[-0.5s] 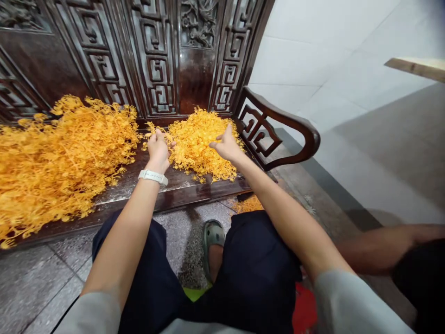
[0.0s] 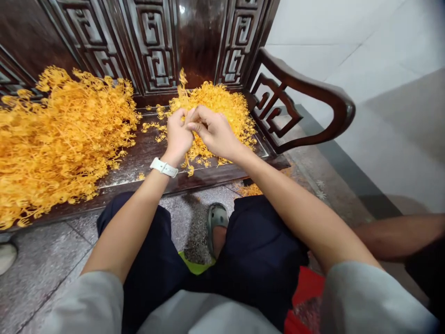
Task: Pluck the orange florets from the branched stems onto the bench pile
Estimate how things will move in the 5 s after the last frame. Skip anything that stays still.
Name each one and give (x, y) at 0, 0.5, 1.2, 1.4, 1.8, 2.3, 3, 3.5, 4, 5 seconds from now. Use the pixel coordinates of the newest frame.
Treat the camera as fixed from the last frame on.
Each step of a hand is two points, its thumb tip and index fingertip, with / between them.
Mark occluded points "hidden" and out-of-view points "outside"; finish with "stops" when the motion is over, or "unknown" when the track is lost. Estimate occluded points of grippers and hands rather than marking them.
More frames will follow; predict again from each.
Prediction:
orange branched floret stem: (182, 104) (149, 104) (167, 97) (163, 92) (177, 94) (186, 111) (187, 117) (171, 105) (175, 109) (179, 113)
left hand: (195, 110)/(188, 123) (140, 101)/(150, 111) (189, 108)/(181, 108) (191, 108)/(180, 106) (197, 111)/(187, 111) (206, 123)/(193, 118) (205, 112)/(192, 125) (175, 102)/(169, 119) (185, 115)/(175, 113) (182, 117)/(182, 124)
right hand: (184, 126)/(190, 131) (224, 105)/(216, 93) (193, 123)/(191, 131) (188, 118)/(180, 125) (199, 104)/(199, 119) (200, 109)/(201, 121) (195, 107)/(200, 130) (187, 104)/(203, 122) (181, 103)/(188, 122) (173, 116)/(183, 114)

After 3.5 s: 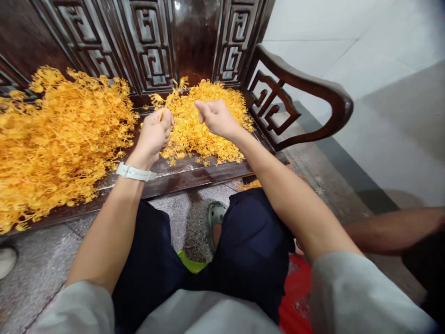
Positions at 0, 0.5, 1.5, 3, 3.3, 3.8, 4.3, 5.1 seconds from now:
orange branched floret stem: (170, 104) (173, 108) (177, 112) (169, 125) (198, 135) (187, 133) (175, 132) (193, 140)
left hand: (173, 100)/(168, 117) (184, 114)/(174, 112) (181, 116)/(181, 123) (169, 123)/(170, 134) (185, 144)/(191, 147) unknown
right hand: (186, 102)/(202, 121) (179, 102)/(187, 120) (171, 115)/(182, 113) (189, 85)/(205, 109) (213, 67)/(217, 99) (225, 100)/(228, 108) (210, 76)/(201, 105) (214, 75)/(219, 100)

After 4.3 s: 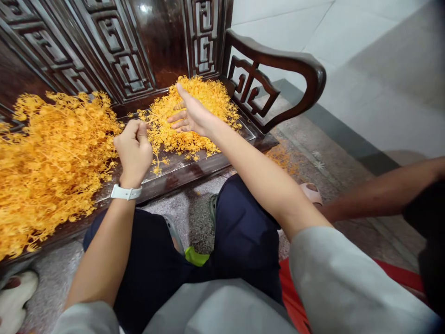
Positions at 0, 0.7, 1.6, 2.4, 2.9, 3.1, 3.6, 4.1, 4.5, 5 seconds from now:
orange branched floret stem: (153, 135) (172, 139) (132, 108) (137, 104) (121, 121) (120, 103) (129, 107) (136, 104) (124, 113) (130, 104)
left hand: (144, 124)/(151, 133) (164, 143)/(170, 145) (126, 109)/(140, 121) (133, 107)/(134, 120) (106, 109)/(109, 127) (114, 103)/(121, 121) (143, 108)/(145, 118) (148, 118)/(142, 131) (124, 101)/(129, 120) (127, 87)/(132, 116)
right hand: (176, 76)/(175, 105) (182, 73)/(193, 97) unknown

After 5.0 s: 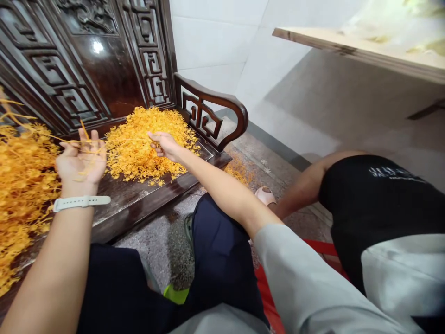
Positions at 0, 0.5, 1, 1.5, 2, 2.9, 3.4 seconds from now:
orange branched floret stem: (73, 141) (118, 166) (127, 161) (104, 165) (115, 160) (111, 168) (100, 174)
left hand: (69, 125)/(78, 152) (111, 137)/(105, 151) (127, 159)/(128, 167) (106, 161)/(99, 180) (110, 147)/(123, 151) (99, 153)/(107, 155) (83, 149)/(106, 153)

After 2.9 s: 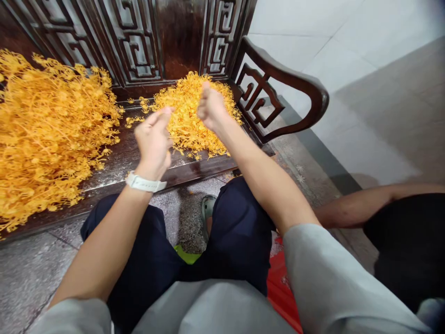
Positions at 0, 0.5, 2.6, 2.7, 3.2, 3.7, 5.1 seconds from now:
orange branched floret stem: (172, 125) (162, 129) hidden hidden hidden hidden hidden
tangled clump of orange floret stems: hidden hidden hidden hidden hidden (54, 100) (66, 109)
left hand: (168, 106)/(171, 111) (159, 97)/(169, 109) unknown
right hand: (207, 72)/(206, 96) (202, 94)/(207, 95) (255, 173)/(255, 176) (253, 168)/(256, 174) (114, 139)/(119, 140) (78, 136)/(77, 138) (67, 135)/(88, 131)

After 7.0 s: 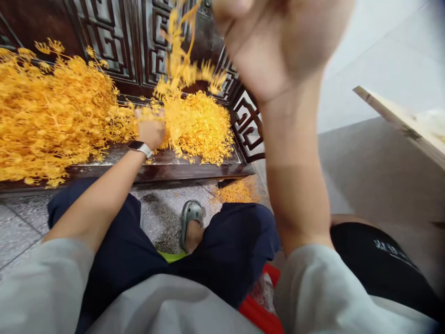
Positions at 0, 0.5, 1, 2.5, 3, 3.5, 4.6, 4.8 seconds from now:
orange branched floret sprig: hidden (246, 55) (241, 129) (226, 160) (227, 143) (223, 163) (198, 148) (206, 142)

